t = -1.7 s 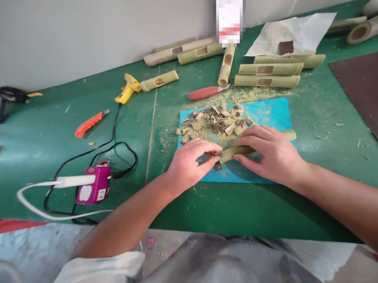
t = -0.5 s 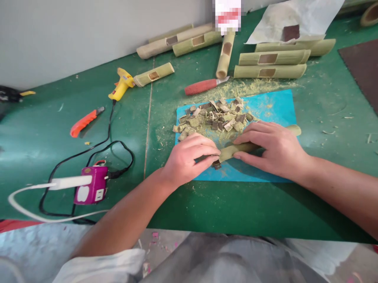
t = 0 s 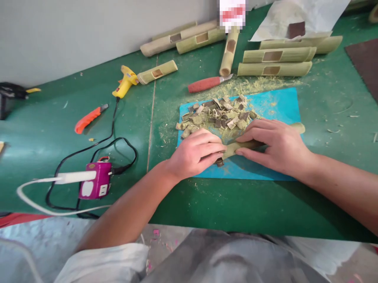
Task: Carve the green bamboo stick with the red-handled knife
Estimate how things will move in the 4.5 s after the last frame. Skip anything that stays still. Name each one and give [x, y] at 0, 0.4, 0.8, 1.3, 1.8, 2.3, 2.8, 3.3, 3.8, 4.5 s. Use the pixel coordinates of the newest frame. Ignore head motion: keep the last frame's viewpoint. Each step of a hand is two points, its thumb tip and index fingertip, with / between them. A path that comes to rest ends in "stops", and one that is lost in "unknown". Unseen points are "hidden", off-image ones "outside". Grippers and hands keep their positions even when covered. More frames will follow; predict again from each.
left hand: [224, 153]/[228, 151] [224, 152]/[228, 151] [224, 152]/[227, 154] [224, 153]/[227, 156] [226, 153]/[226, 157] [228, 153]/[227, 156] [228, 157]/[227, 159] [228, 156]/[227, 157] [228, 155]/[223, 160] [226, 155]/[226, 157]

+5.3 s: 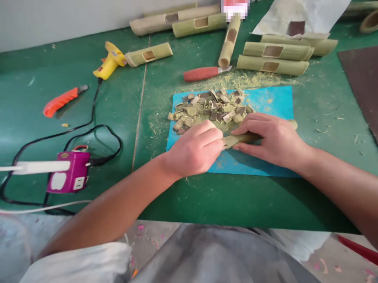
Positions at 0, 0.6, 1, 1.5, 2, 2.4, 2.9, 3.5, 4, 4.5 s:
small brown sandpaper piece: [223, 145] [224, 144] [221, 147] [217, 146] [219, 148] [215, 147] [222, 144] [219, 145] [214, 146] [208, 132]
left hand: [219, 150]/[217, 154] [222, 150]/[220, 153] [220, 151]/[220, 152] [219, 150]/[216, 154] [220, 150]/[222, 151] [217, 150]/[224, 149] [220, 150]/[223, 151] [217, 149]/[221, 149] [216, 148]/[220, 148] [206, 132]/[209, 134]

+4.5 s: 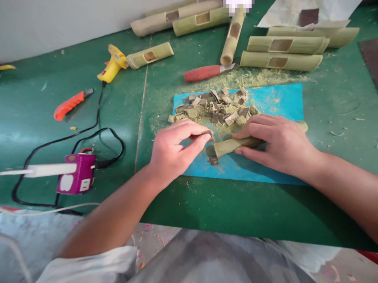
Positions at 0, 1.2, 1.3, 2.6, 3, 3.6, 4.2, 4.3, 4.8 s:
small brown sandpaper piece: [209, 134] [210, 137] [211, 135] [211, 148] [215, 147] [217, 150] [220, 149] [220, 149] [216, 145]
left hand: [207, 134]/[211, 137] [212, 139]/[212, 136] [211, 139]/[215, 128] [216, 149]/[215, 151] [217, 145]/[216, 153] [218, 149]/[215, 157] [218, 150]/[210, 160] [219, 150]/[214, 159] [218, 147]/[215, 154]

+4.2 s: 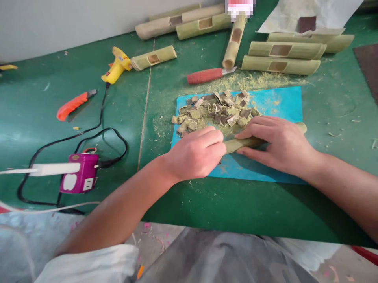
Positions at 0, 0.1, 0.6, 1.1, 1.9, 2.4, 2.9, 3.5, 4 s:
small brown sandpaper piece: [223, 149] [223, 150] [219, 146] [215, 151] [217, 151] [226, 148] [218, 151] [220, 150] [217, 152]
left hand: [222, 151]/[213, 160] [222, 150]/[217, 159] [221, 148]/[218, 154] [220, 146]/[214, 155] [222, 147]/[215, 155] [223, 148]/[217, 156] [220, 150]/[213, 158] [222, 149]/[219, 154] [218, 152]/[219, 153]

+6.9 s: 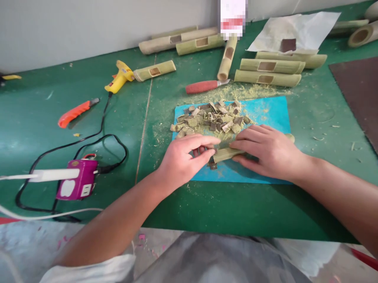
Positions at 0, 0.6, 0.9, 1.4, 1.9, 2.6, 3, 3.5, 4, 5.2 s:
small brown sandpaper piece: [210, 146] [214, 151] [214, 151] [214, 155] [212, 155] [215, 158] [215, 157] [215, 158] [228, 153] [217, 153]
left hand: [212, 149]/[219, 146] [215, 153]/[218, 152] [213, 153]/[216, 153] [216, 157]/[216, 157] [213, 154]/[215, 153] [216, 156]/[216, 158] [216, 156]/[215, 157] [219, 154]/[214, 162] [223, 156]/[213, 167] [218, 155]/[211, 163]

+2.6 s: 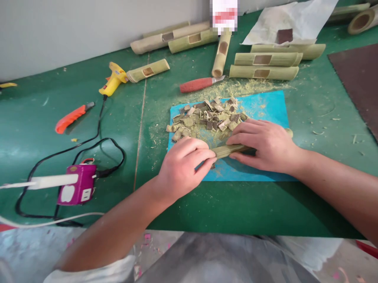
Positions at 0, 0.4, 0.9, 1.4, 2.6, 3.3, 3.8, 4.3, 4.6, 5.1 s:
small brown sandpaper piece: [213, 157] [212, 157] [212, 157] [225, 151] [214, 152] [218, 153] [214, 153] stops
left hand: [213, 155]/[213, 157] [213, 155]/[213, 156] [217, 153]/[212, 161] [220, 155]/[211, 166] [215, 154]/[209, 163] [217, 154]/[210, 161] [217, 153]/[218, 153] [215, 153]/[217, 154] [214, 154]/[219, 150] [214, 154]/[218, 151]

